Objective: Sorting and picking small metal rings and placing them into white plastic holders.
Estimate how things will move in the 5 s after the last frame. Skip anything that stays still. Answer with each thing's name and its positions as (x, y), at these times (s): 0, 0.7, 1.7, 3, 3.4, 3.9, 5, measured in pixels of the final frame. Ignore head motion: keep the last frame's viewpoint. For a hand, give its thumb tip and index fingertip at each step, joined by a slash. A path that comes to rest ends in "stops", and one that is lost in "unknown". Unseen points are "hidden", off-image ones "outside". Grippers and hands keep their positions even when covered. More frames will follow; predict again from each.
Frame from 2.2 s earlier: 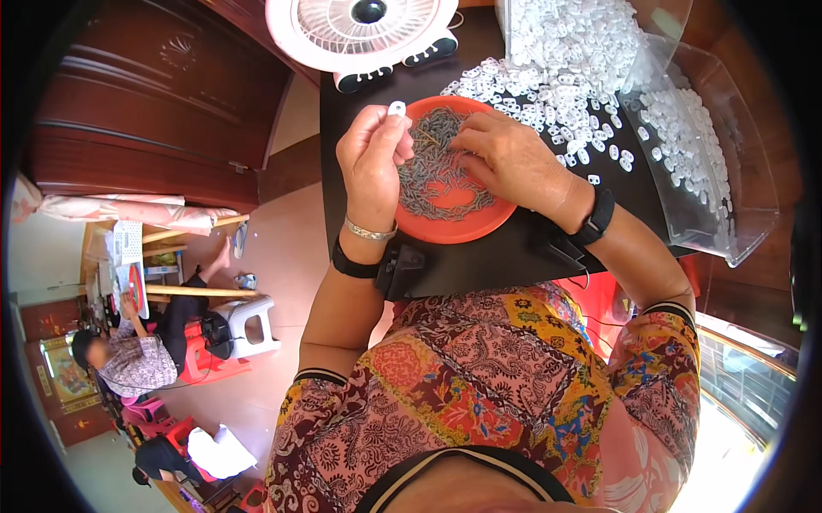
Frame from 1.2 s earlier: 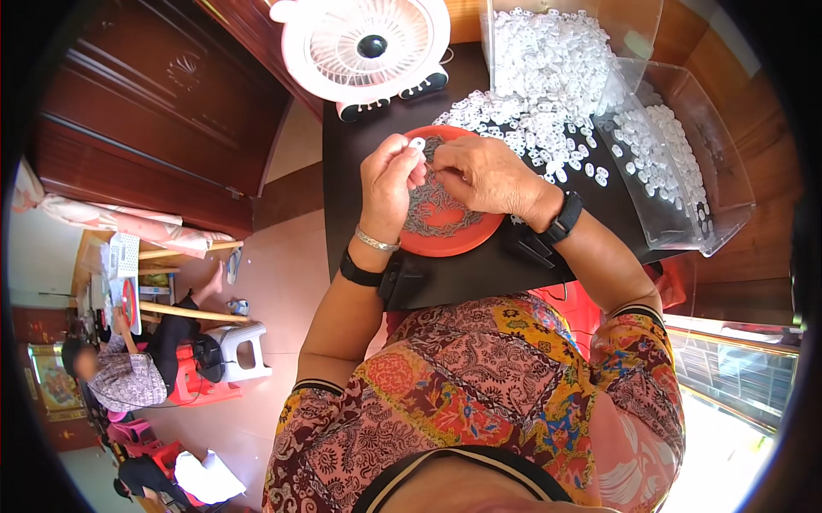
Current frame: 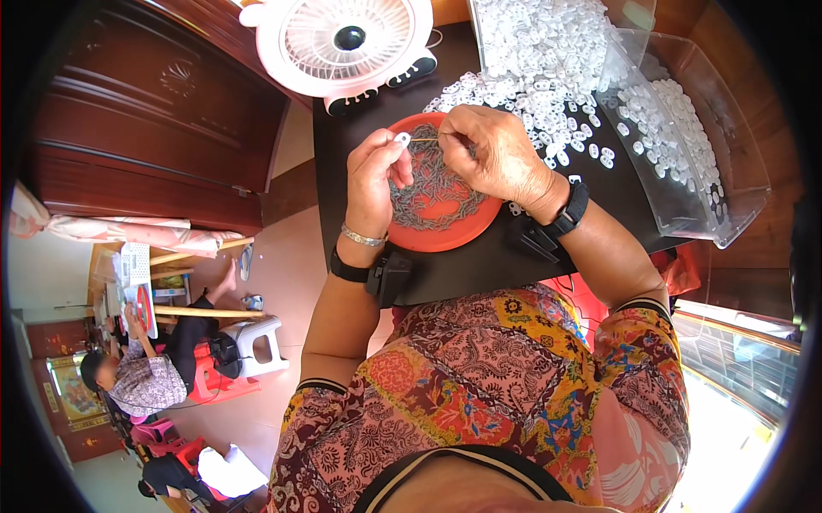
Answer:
white oval plastic holder: (402, 140) (408, 144) (420, 151) (421, 148) (418, 147) (422, 151) (415, 145)
thin brass pin: (424, 139) (417, 162) hidden hidden (428, 145) (432, 143) (424, 152)
left hand: (397, 141)/(406, 160) (399, 144)/(408, 162) (411, 150)/(414, 171) (410, 149)/(416, 170) (407, 148)/(414, 168) (413, 152)/(415, 172) (404, 145)/(411, 164)
right hand: (451, 142)/(453, 136) (448, 158)/(447, 155) (437, 151)/(444, 148) (436, 149)/(444, 143) (438, 146)/(444, 141) (437, 149)/(443, 145) (434, 155)/(440, 150)

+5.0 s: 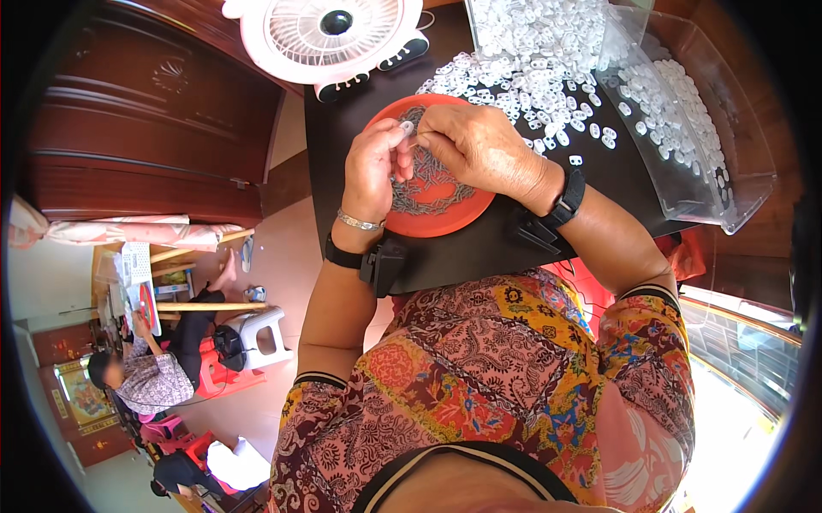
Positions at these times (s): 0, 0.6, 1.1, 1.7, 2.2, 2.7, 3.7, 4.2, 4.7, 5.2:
white oval plastic holder: (407, 128) (413, 130) (409, 127) (412, 128) (413, 129) (417, 126) (413, 151) stops
thin brass pin: (416, 135) (425, 121) (424, 122) (426, 122) hidden hidden hidden hidden hidden hidden
left hand: (396, 128)/(404, 148) (400, 131)/(407, 153) (398, 130)/(406, 151) (400, 131)/(409, 151) (401, 129)/(412, 146) (407, 130)/(421, 141) (386, 116)/(395, 138) (388, 112)/(399, 131) (391, 118)/(399, 138) (403, 121)/(411, 138)
right hand: (427, 138)/(433, 133) (432, 125)/(440, 122) (433, 124)/(441, 122) (434, 124)/(442, 121) (429, 140)/(430, 134) (423, 150)/(438, 137) (438, 136)/(435, 130) (448, 177)/(450, 173) (468, 141)/(467, 135) (459, 131)/(464, 127)

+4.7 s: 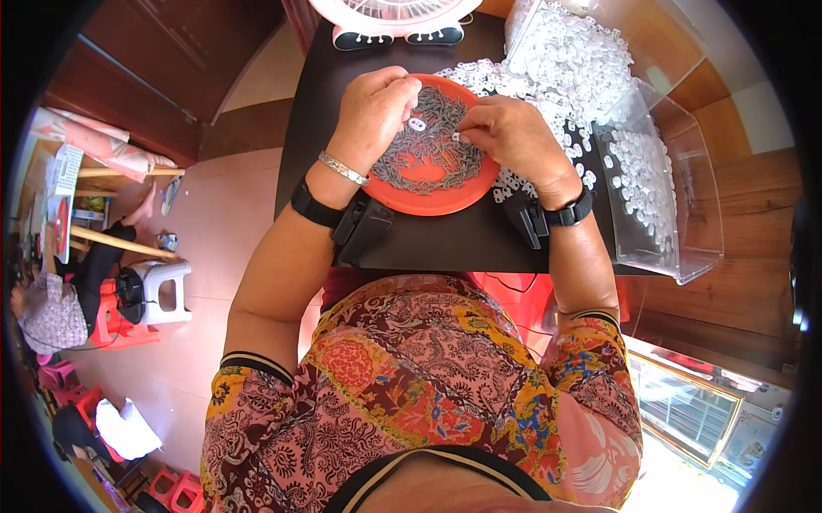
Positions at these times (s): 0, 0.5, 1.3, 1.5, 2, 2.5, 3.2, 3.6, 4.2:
small white plastic holder piece: hidden hidden hidden (435, 102) (436, 105) (439, 108) (423, 89) (414, 79) hidden
left hand: (414, 84)/(412, 106) (423, 92)/(422, 111) (437, 102)/(437, 120) (435, 101)/(433, 120) (431, 105)/(429, 121) (436, 109)/(426, 126) (438, 114)/(428, 131) (409, 82)/(409, 102) unknown
right hand: (469, 136)/(470, 130) (462, 124)/(467, 123) (452, 106)/(445, 102) (451, 107)/(442, 101) (458, 107)/(452, 105) (455, 109)/(453, 114) (451, 115)/(452, 120) (442, 121)/(435, 110) (432, 143)/(418, 129)

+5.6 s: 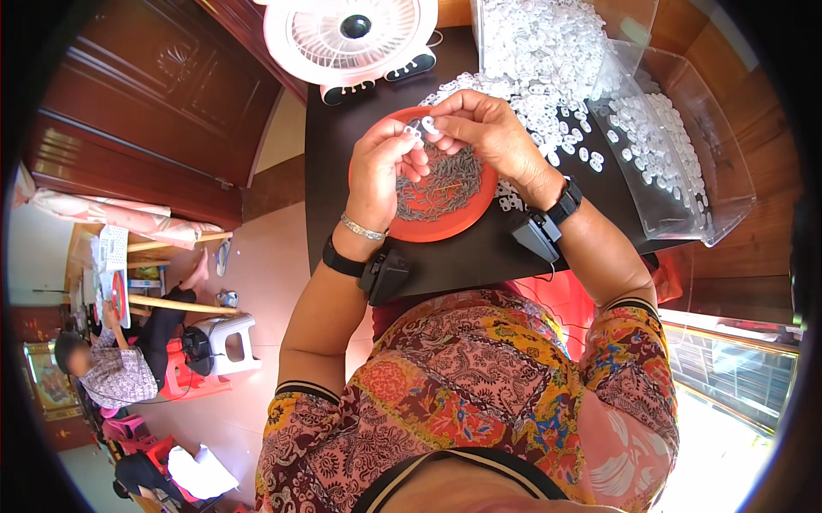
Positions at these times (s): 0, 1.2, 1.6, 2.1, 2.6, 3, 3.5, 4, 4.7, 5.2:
small white plastic holder piece: hidden hidden hidden hidden hidden hidden hidden hidden (517, 120) (491, 133)
right hand: (438, 124)/(432, 122) (435, 125)/(432, 122) (431, 138)/(424, 127) (429, 150)/(426, 133) (425, 154)/(423, 128) (424, 157)/(422, 136) (423, 154)/(421, 144) (611, 36)/(622, 14) (511, 124)/(509, 113) (514, 122)/(516, 122)

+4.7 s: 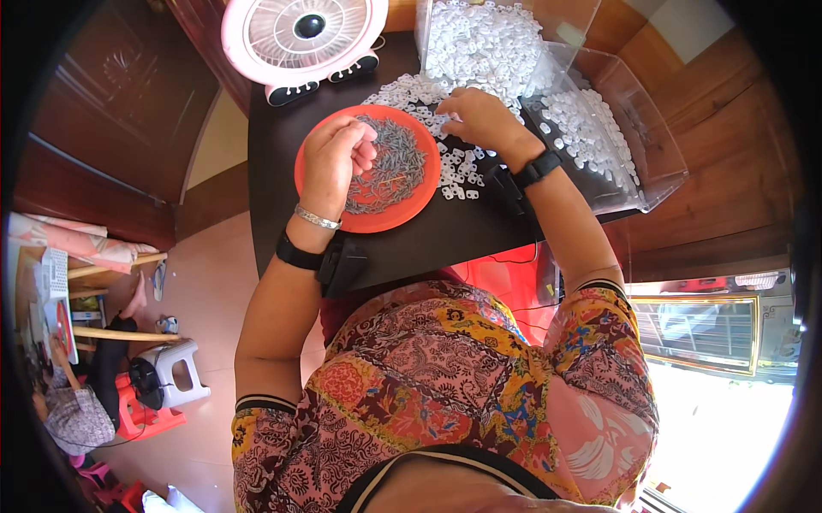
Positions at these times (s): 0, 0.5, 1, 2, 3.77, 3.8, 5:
small white plastic holder piece: (452, 118) (429, 129) (398, 146) hidden (359, 127) (358, 126) (371, 134)
left hand: (357, 123)/(372, 136) (360, 126)/(375, 139) (391, 141)/(391, 150) (387, 143)/(391, 161) (354, 126)/(365, 143) (355, 127)/(366, 144) (370, 139)/(373, 158)
right hand: (447, 122)/(444, 112) (450, 120)/(451, 120) (413, 153)/(411, 144) (381, 136)/(384, 129) (388, 126)/(377, 124) (388, 125)/(377, 123) (389, 133)/(382, 128)

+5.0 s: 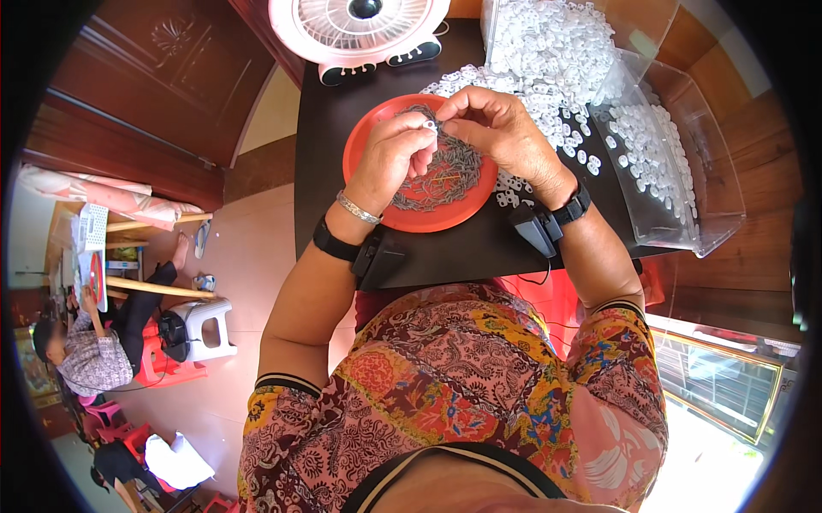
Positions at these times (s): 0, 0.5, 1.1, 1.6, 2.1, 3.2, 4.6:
small white plastic holder piece: (429, 126) (431, 131) (435, 136) (418, 115) (418, 115) (418, 115) (412, 113)
left hand: (428, 132)/(429, 151) (430, 137)/(430, 158) (436, 141)/(433, 162) (415, 121)/(418, 142) (416, 121)/(420, 143) (412, 118)/(429, 138) (409, 118)/(424, 134)
right hand: (448, 127)/(442, 121) (446, 134)/(438, 129) (445, 139)/(434, 131) (526, 78)/(523, 77) (515, 99)/(515, 96) (445, 125)/(431, 116) (444, 128)/(437, 119)

